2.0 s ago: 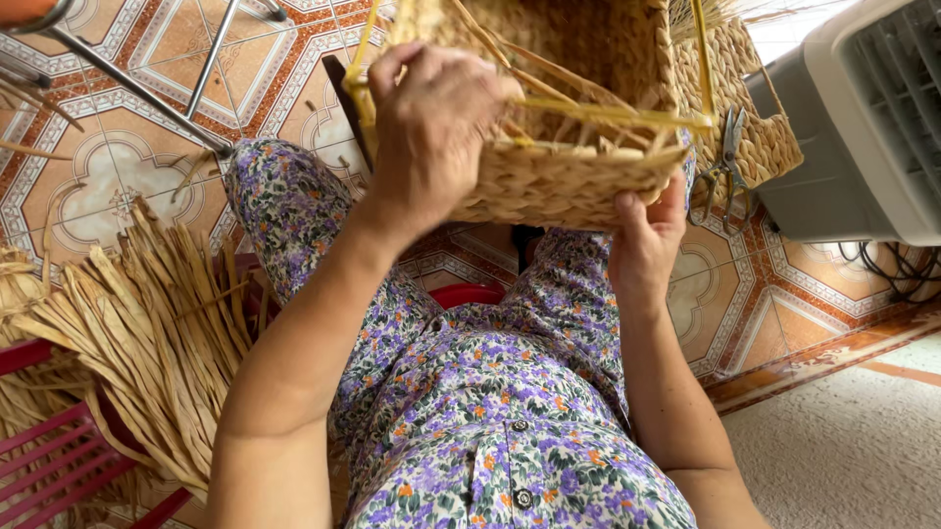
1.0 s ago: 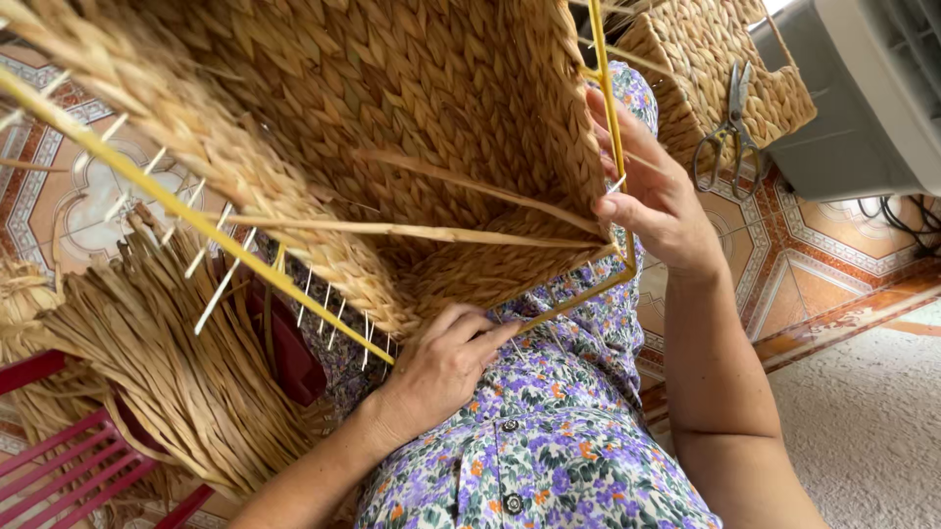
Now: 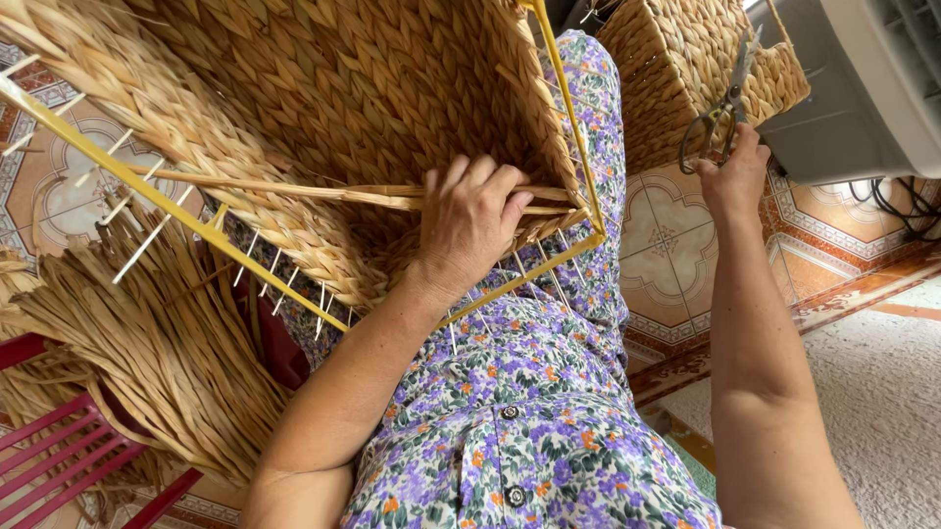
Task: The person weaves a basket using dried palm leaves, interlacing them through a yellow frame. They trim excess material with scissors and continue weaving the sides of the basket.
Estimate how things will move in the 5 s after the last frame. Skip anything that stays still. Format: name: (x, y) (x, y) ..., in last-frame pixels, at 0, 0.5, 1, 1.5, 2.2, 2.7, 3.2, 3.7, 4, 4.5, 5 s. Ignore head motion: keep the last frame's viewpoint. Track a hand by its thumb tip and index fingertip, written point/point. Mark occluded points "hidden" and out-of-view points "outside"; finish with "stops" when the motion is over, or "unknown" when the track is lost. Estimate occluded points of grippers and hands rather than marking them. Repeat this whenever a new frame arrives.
woven basket with yellow frame: (346, 125) (337, 131) (335, 131) (345, 130) (350, 132) (350, 131) (349, 129) (345, 132) (355, 133) (411, 128) (445, 116)
metal scissors: (728, 106) (811, 140) (644, 285) (637, 265) (650, 254) (635, 248) (640, 247) (628, 243) (631, 256) (612, 180) (640, 177)
pair of long dried leaf ends: (375, 195) (364, 190) (368, 192) (374, 191) (381, 204) (378, 211) (383, 208) (383, 201) (384, 203) (295, 150) (17, 366)
left hand: (528, 200)/(516, 189) (524, 193)/(516, 181) (530, 189)/(515, 194) (547, 205)/(533, 209) (523, 203)/(504, 197) (515, 200)/(499, 199) (517, 197)/(500, 196) (528, 201)/(510, 205) (508, 161)/(496, 178) (329, 168)/(382, 154) outside
right hand: (695, 166)/(743, 125) (800, 213)/(809, 151) (661, 297)/(632, 310) (642, 259)/(638, 300) (664, 310)/(686, 226) (672, 281)/(685, 230) (672, 283)/(695, 227) (671, 252)/(679, 241) (669, 269)/(667, 231) (600, 190)/(623, 157) (627, 198)/(639, 169)

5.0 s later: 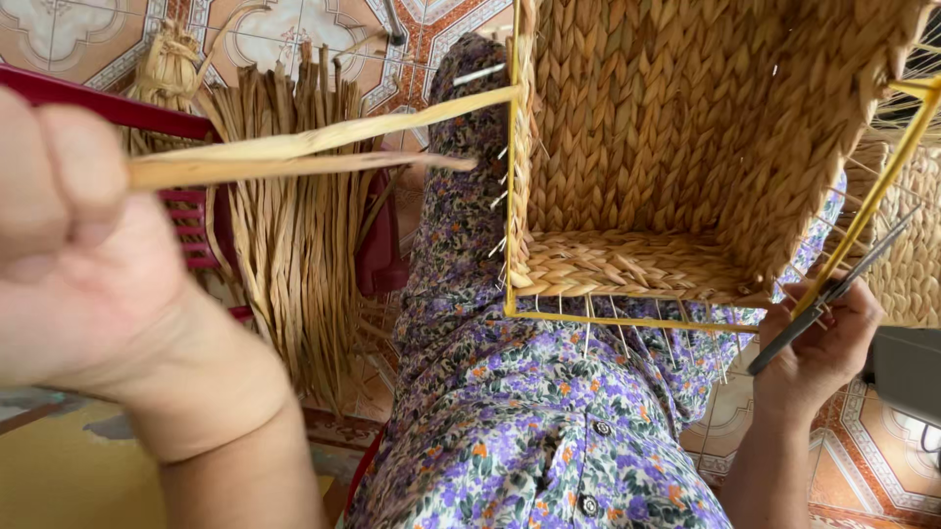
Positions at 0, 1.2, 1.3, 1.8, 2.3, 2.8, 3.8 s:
woven basket with yellow frame: (684, 154) (682, 142) (687, 142) (682, 154) (685, 193) (706, 186) (706, 186)
metal scissors: (826, 298) (827, 283) (829, 285) (869, 246) outside (832, 340) (725, 273)
pair of long dried leaf ends: (279, 154) (62, 251) (141, 211) hidden hidden hidden hidden
left hand: outside outside (76, 73)/(33, 40) (587, 283)/(584, 228) (604, 152)/(593, 144) (599, 160)/(589, 142) (702, 148)/(687, 144)
right hand: (784, 310)/(821, 291) (792, 290)/(825, 263) (794, 290)/(830, 264) (810, 268)/(851, 240) (889, 190)/(910, 174) (766, 358)/(848, 302) (726, 315)/(752, 253)

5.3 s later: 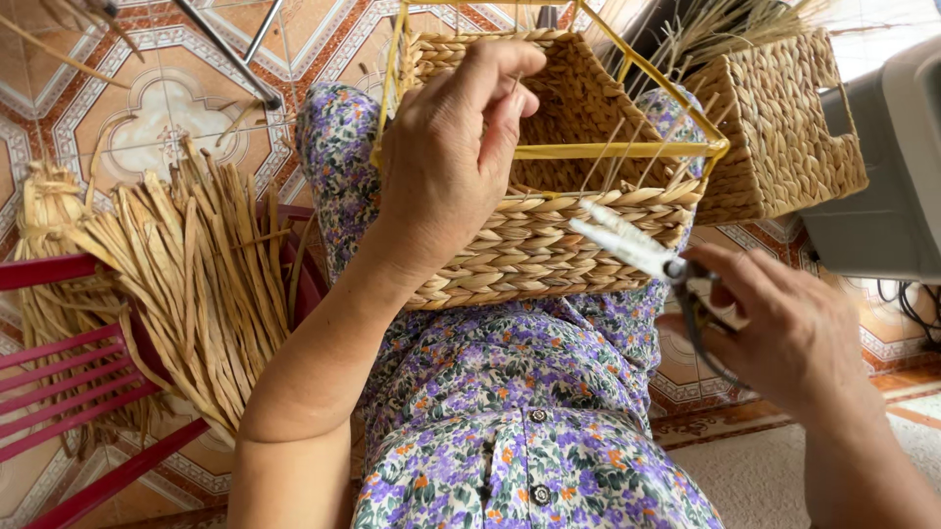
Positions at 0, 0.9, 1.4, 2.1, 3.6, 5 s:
metal scissors: (679, 273) (673, 305) (682, 233) (819, 172) (788, 161) (788, 161)
left hand: (524, 99)/(527, 80) (587, 79)/(579, 68) (638, 158)/(622, 151) (297, 119)/(298, 114) (471, 228)/(476, 193) (576, 189)/(566, 187)
right hand: (659, 325)/(695, 257) (677, 325)/(681, 281) (664, 276)/(698, 218) (794, 193)/(833, 176) (501, 278)/(522, 195) (649, 227)/(697, 183)

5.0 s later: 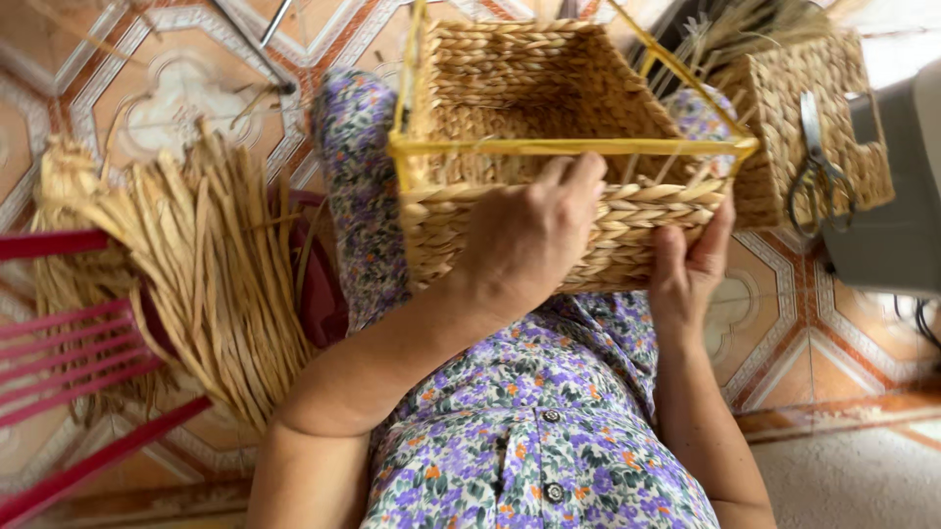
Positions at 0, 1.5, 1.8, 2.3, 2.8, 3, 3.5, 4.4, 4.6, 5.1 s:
woven basket with yellow frame: (556, 154) (533, 175) (555, 164) stops
single dried leaf strip: hidden (102, 218) (136, 215) (541, 326) (626, 286) (646, 289) (674, 280) (572, 338) (569, 318) (564, 323)
left hand: (596, 183)/(586, 181) (99, 220)/(125, 209) (137, 224)/(161, 212) (492, 362)/(499, 349) (602, 326)/(570, 332) (610, 330)/(582, 339) (593, 343)/(564, 349) (524, 363)/(574, 373) (560, 318)/(569, 299) (572, 344)/(542, 353)
right hand: (669, 225)/(721, 181) (669, 242)/(698, 195) (744, 242)/(754, 219) (537, 332)/(532, 312) (647, 271)/(637, 267) (713, 244)/(694, 249) (803, 212)/(781, 215) (597, 303)/(596, 294) (579, 339)/(584, 336) (573, 342)/(570, 341)

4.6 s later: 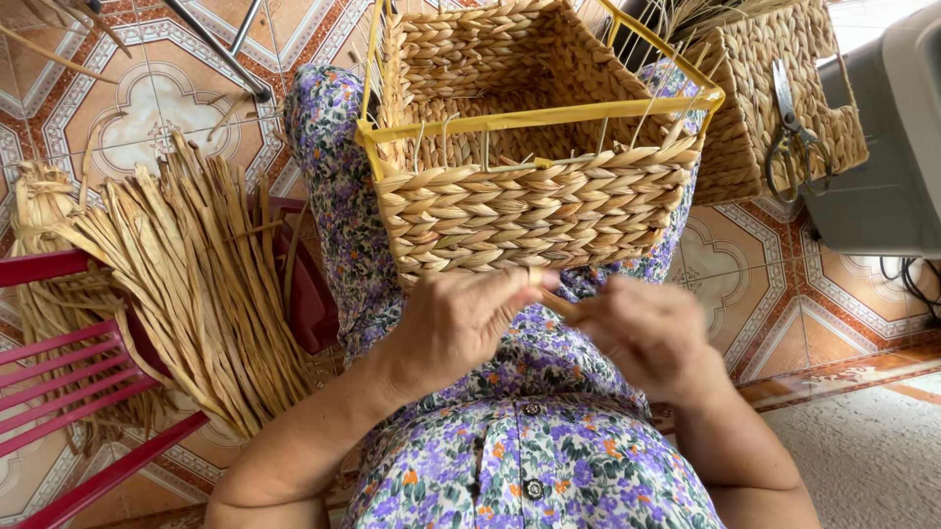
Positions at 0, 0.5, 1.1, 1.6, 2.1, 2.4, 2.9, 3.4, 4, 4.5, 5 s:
woven basket with yellow frame: (529, 147) (529, 147) (529, 147) (529, 147) (529, 147) (529, 147) (529, 147) (529, 147) (529, 147) (555, 156) (533, 155)
single dried leaf strip: (556, 301) (552, 308) (545, 304) (632, 223) (610, 226) (572, 249) (556, 244) (532, 281) (582, 216) (560, 195) (527, 188)
left hand: (547, 300)/(556, 282) (560, 327)/(532, 338) (518, 301)/(515, 293) (555, 169)/(530, 171) (513, 191)/(508, 176) (543, 242)/(543, 231) (560, 293)/(566, 260) (504, 255)/(512, 254) (469, 207)/(470, 191) (493, 178)/(494, 161) (468, 192)/(449, 203)
right hand: (568, 323)/(572, 319) (563, 326)/(559, 326) (579, 336)/(562, 319) (643, 264)/(637, 250) (631, 266)/(626, 258) (594, 279)/(591, 276) (586, 280)/(569, 289) (570, 311)/(557, 319) (622, 238)/(630, 251) (584, 209)/(589, 208) (538, 210)/(546, 205)

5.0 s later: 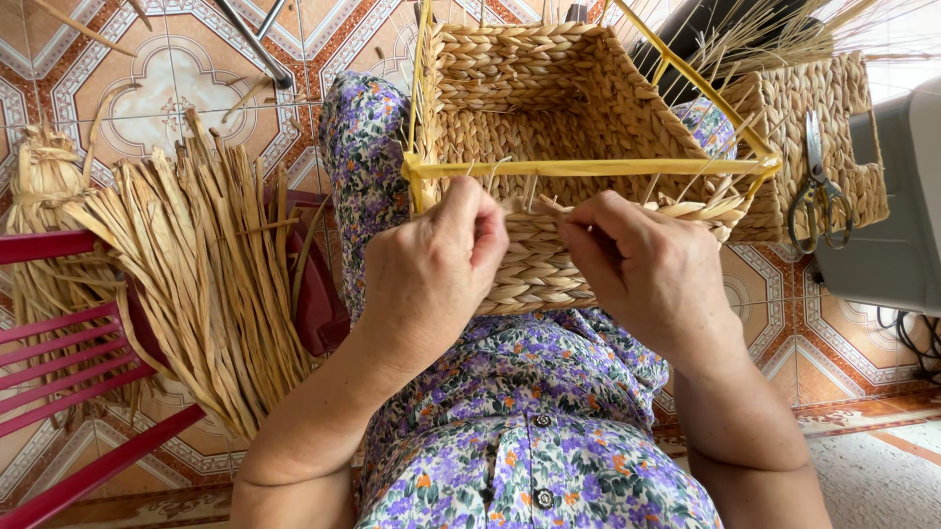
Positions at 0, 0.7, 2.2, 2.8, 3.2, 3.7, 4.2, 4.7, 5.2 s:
woven basket with yellow frame: (566, 173) (573, 168) (567, 149) (567, 153) (562, 157) (563, 156) (566, 162) (572, 167) (565, 172)
single dried leaf strip: (559, 207) (581, 236) (575, 224) (578, 99) (565, 135) (561, 141) (559, 147) (529, 250) (514, 260)
left hand: (499, 207)/(481, 218) (537, 210)/(535, 200) (534, 226)/(549, 198) (541, 224)/(539, 205) (524, 253)/(547, 220) (524, 241)/(545, 213) (564, 235)/(526, 223) (496, 322)/(477, 318) (465, 356)/(469, 332)
right hand: (569, 230)/(578, 226) (610, 269)/(622, 262) (570, 188)/(579, 168) unknown

